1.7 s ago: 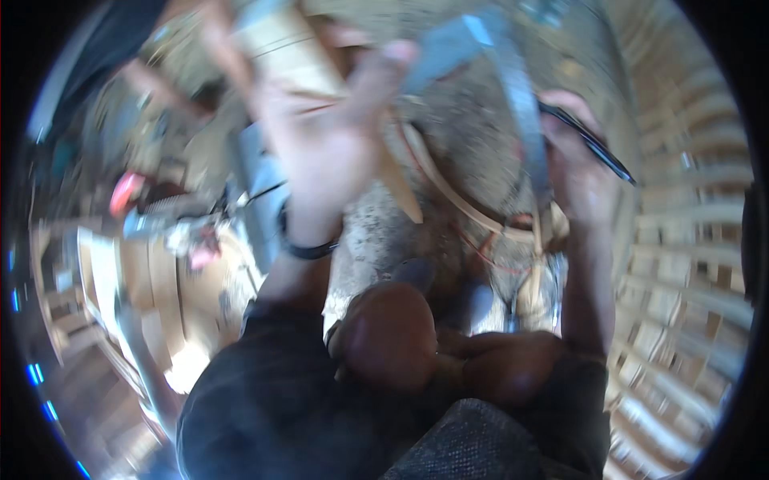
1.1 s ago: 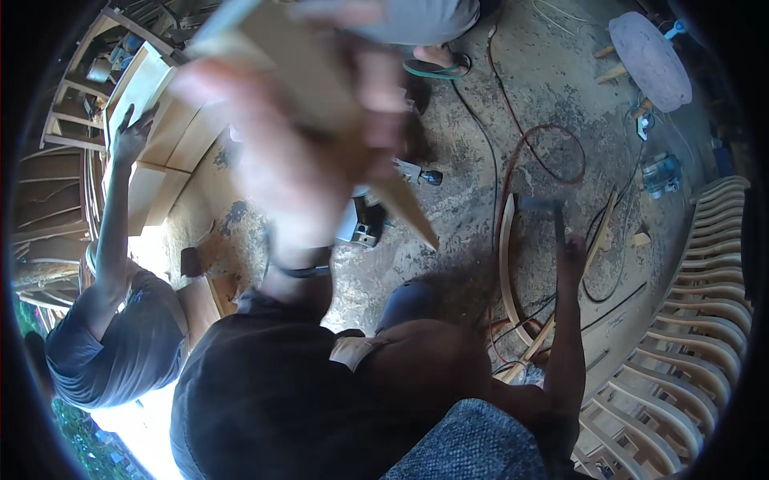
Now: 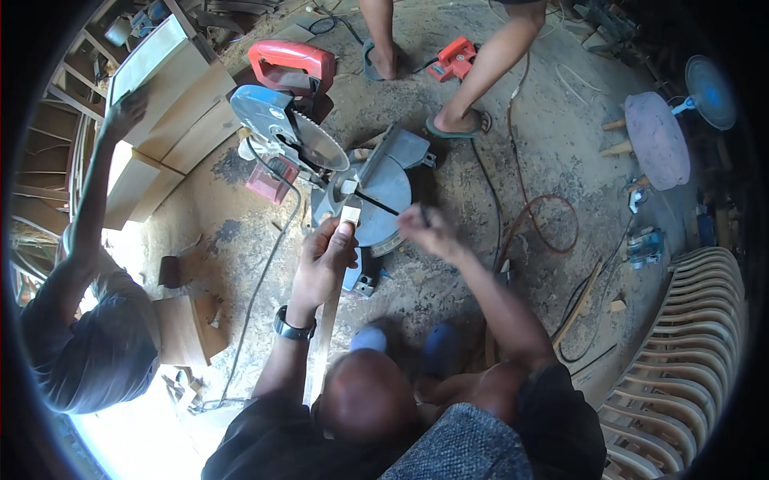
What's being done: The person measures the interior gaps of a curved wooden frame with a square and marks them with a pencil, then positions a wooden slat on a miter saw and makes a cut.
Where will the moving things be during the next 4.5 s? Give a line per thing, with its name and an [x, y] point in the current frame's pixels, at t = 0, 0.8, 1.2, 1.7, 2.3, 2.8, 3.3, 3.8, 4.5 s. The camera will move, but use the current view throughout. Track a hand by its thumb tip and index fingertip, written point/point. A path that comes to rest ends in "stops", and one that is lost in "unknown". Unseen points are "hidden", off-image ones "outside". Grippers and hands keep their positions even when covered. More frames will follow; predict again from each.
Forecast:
long wooden slat: [332, 292] [384, 288] [341, 292] [328, 283] [345, 261] [343, 266] [346, 271] stops
black pen: [424, 218] [431, 252] [414, 292] [422, 307] stops
left hand: [345, 226]/[356, 230] [364, 312]/[367, 322] [334, 312]/[335, 321] [322, 294]/[320, 305] [341, 264]/[316, 260] [335, 261]/[318, 258] [331, 281]/[313, 264] [125, 137]/[121, 127] [116, 137]/[114, 122]
right hand: [402, 229]/[401, 226] [411, 251]/[422, 268] [413, 296]/[418, 292] [457, 158]/[458, 157] [261, 42]/[270, 28] [262, 52]/[266, 40] stops

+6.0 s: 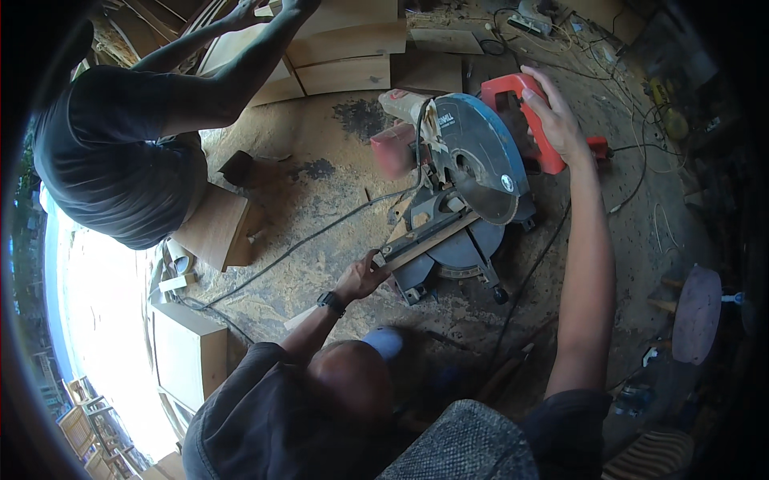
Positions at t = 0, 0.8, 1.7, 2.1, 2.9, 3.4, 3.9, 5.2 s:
long wooden slat: [389, 266] [393, 267] [394, 261] [393, 263] [396, 262] [391, 265] [395, 256] [371, 271]
blue miter saw head with red handle: [483, 146] [483, 146] [484, 145] [482, 146] [481, 145] [479, 147] [491, 160] [507, 220]
left hand: [389, 273]/[377, 249] [393, 270]/[380, 244] [398, 264]/[384, 242] [398, 265]/[385, 243] [403, 261]/[388, 243] [399, 260]/[387, 245] [390, 259]/[381, 243] [355, 279]/[354, 273]
right hand: [525, 91]/[522, 72] [531, 93]/[527, 74] [532, 91]/[528, 75] [533, 92]/[529, 76] [532, 90]/[529, 73] [529, 92]/[526, 75] [516, 90]/[519, 66] [562, 184]/[569, 162]

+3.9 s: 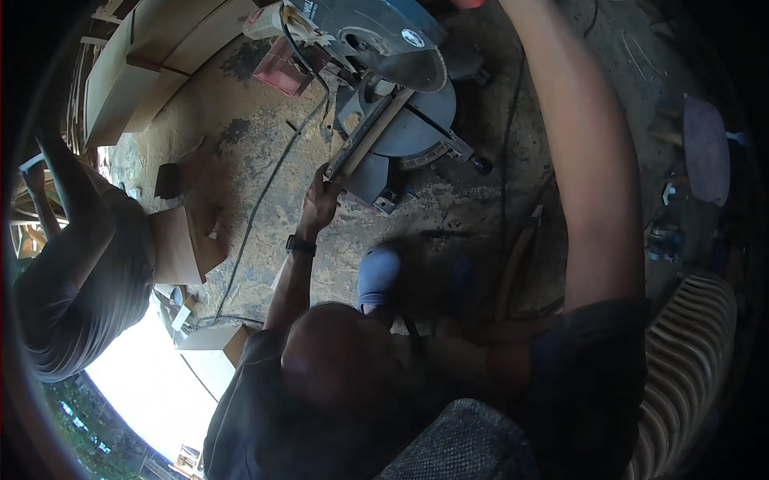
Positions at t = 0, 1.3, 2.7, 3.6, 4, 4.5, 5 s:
long wooden slat: [346, 172] [331, 198] [352, 179] [350, 182] [360, 181] [362, 173] [357, 182]
blue miter saw head with red handle: [387, 22] [441, 80] [454, 88] [442, 66] [438, 45] [445, 36] [457, 81]
left hand: [341, 177]/[327, 164] [317, 216]/[316, 208] [356, 179]/[325, 178] [356, 183]/[354, 200] [364, 170]/[361, 190] [362, 170]/[360, 181] [357, 181]/[354, 209]
right hand: outside [491, 12]/outside [500, 17]/outside [498, 4]/outside outside outside [490, 1]/outside

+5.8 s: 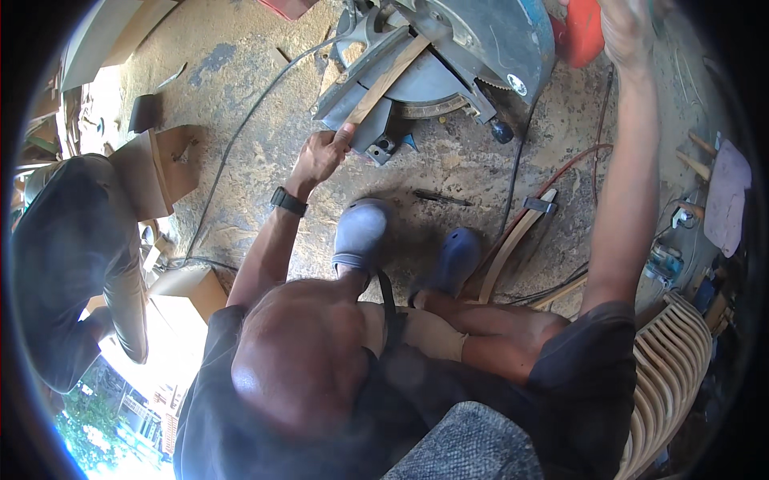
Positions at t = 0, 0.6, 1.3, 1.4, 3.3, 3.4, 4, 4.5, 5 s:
left hand: [352, 123]/[343, 155] [351, 123]/[342, 155] [348, 119]/[341, 156] [351, 119]/[341, 154] [341, 114]/[335, 149] stops

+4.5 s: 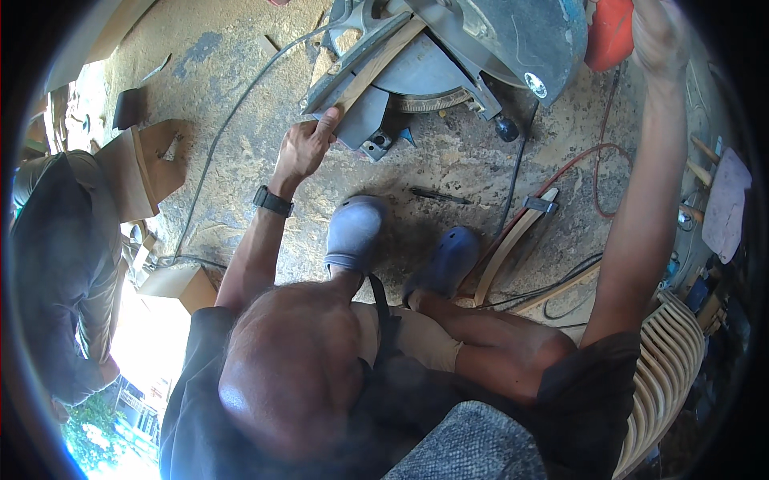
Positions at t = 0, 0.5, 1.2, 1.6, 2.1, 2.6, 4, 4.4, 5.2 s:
left hand: [334, 108]/[327, 144] [331, 106]/[325, 141] [332, 105]/[329, 137] [333, 105]/[327, 140] [327, 103]/[322, 134] [329, 100]/[332, 105] [330, 101]/[328, 118] [331, 101]/[323, 131] [330, 101]/[325, 128]

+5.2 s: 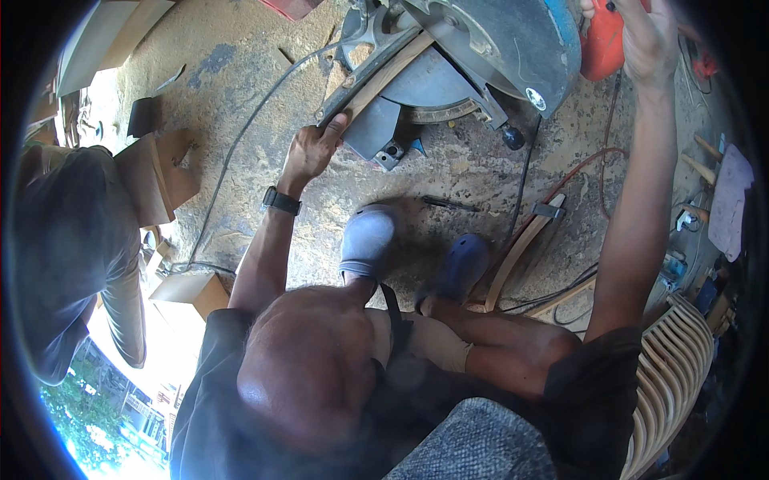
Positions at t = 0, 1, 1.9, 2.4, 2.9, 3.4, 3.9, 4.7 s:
left hand: [344, 113]/[339, 139] [344, 113]/[337, 143] [344, 114]/[343, 129] [345, 115]/[346, 122] [344, 114]/[345, 128] [345, 114]/[345, 125] [342, 114]/[338, 140] [344, 114]/[339, 141]

